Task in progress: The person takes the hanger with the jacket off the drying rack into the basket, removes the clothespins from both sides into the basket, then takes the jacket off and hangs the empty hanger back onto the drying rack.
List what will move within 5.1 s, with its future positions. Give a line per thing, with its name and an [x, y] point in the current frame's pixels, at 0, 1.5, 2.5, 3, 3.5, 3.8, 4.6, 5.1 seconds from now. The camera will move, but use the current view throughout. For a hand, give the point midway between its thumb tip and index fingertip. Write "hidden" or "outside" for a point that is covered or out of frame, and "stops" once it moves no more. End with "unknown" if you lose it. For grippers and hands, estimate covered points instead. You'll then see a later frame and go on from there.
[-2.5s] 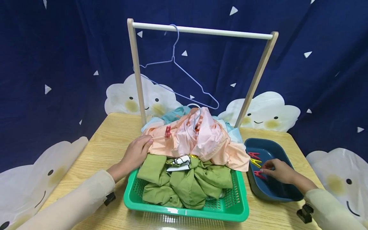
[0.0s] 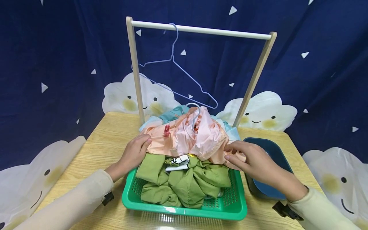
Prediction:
red clothespin: [167, 130] [167, 130] [167, 130] [167, 131] [166, 131] [166, 130] [165, 134] [173, 137]
right hand: [226, 154] [187, 148] [167, 127] [168, 130] [169, 130] [169, 130] [169, 134] [176, 137]

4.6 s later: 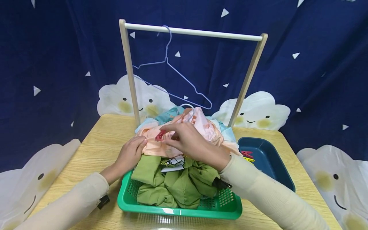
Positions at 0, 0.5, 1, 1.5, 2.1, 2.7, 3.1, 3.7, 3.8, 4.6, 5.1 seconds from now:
red clothespin: [160, 135] [168, 138] [176, 140] [186, 143] [196, 143] [209, 145] [219, 148] [231, 148] [232, 148] [244, 151] [254, 154]
right hand: [163, 135] [170, 138] [179, 142] [189, 143] [201, 144] [214, 143] [224, 144] [236, 144] [238, 143] [249, 149] [259, 153]

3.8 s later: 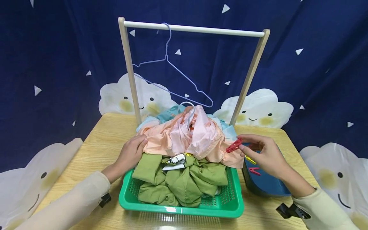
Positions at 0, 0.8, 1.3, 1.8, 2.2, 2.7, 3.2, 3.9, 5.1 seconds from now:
red clothespin: [233, 146] [246, 149] [255, 152] [258, 160] [256, 167] [257, 175] [257, 179] stops
peach-pink jacket: [193, 137] [193, 137] [193, 137] [193, 137] [193, 137] [193, 137] [193, 137] [192, 137] [190, 123]
white wire hanger: [190, 119] [190, 119] [190, 119] [190, 119] [190, 119] [190, 119] [190, 119] [190, 119] [187, 105]
left hand: [148, 143] [148, 143] [148, 143] [148, 143] [148, 143] [148, 143] [148, 143] [159, 136] [159, 121]
right hand: [239, 142] [251, 147] [260, 151] [264, 159] [261, 168] [261, 175] [264, 179] [259, 164] [210, 111]

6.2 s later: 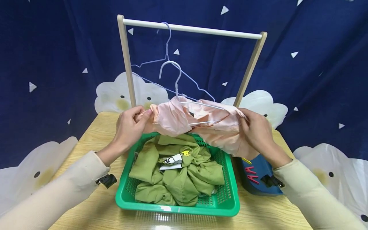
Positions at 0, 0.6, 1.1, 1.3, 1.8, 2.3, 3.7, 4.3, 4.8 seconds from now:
peach-pink jacket: [197, 123] [196, 120] [195, 118] [194, 123] [192, 133] [194, 135] [193, 140] stops
white wire hanger: [179, 105] [176, 102] [174, 96] [178, 100] [186, 112] [188, 117] [194, 123] [196, 122] [199, 122]
left hand: [149, 116] [146, 115] [144, 113] [148, 115] [156, 122] [156, 124] [163, 119] [174, 113] [160, 116]
right hand: [238, 114] [243, 115] [231, 122] [216, 130] [201, 161] [205, 159] [219, 135] [223, 135] [227, 134]

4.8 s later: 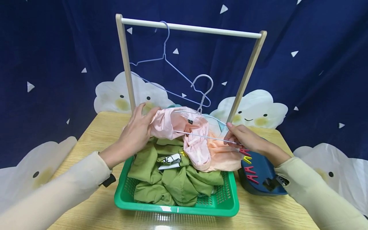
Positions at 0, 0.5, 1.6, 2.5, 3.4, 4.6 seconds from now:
peach-pink jacket: [192, 138] [191, 135] [185, 128] [183, 142] stops
white wire hanger: [198, 121] [201, 121] [215, 101] [210, 114] [215, 118] [234, 97]
left hand: [159, 115] [146, 116] [151, 113] [172, 163] [172, 161] [170, 148]
right hand: [227, 134] [230, 134] [243, 123] [237, 131] [242, 135] [261, 118]

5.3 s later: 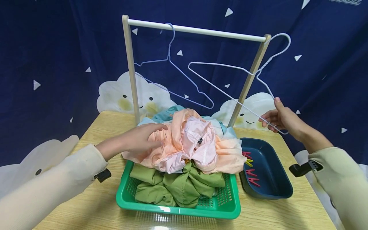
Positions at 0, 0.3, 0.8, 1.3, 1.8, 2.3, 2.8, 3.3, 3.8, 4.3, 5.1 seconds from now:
white wire hanger: [246, 86] [244, 86] [237, 81] [235, 74] [226, 74] [224, 80] stops
left hand: [167, 135] [166, 131] [164, 129] [164, 130] [163, 129] [164, 131] [163, 131] [160, 130] [152, 126] [145, 125] [143, 126]
right hand: [268, 111] [267, 108] [263, 102] [256, 94] [249, 93] [245, 98] [247, 99] [255, 107] [251, 120] [241, 128] [231, 131]

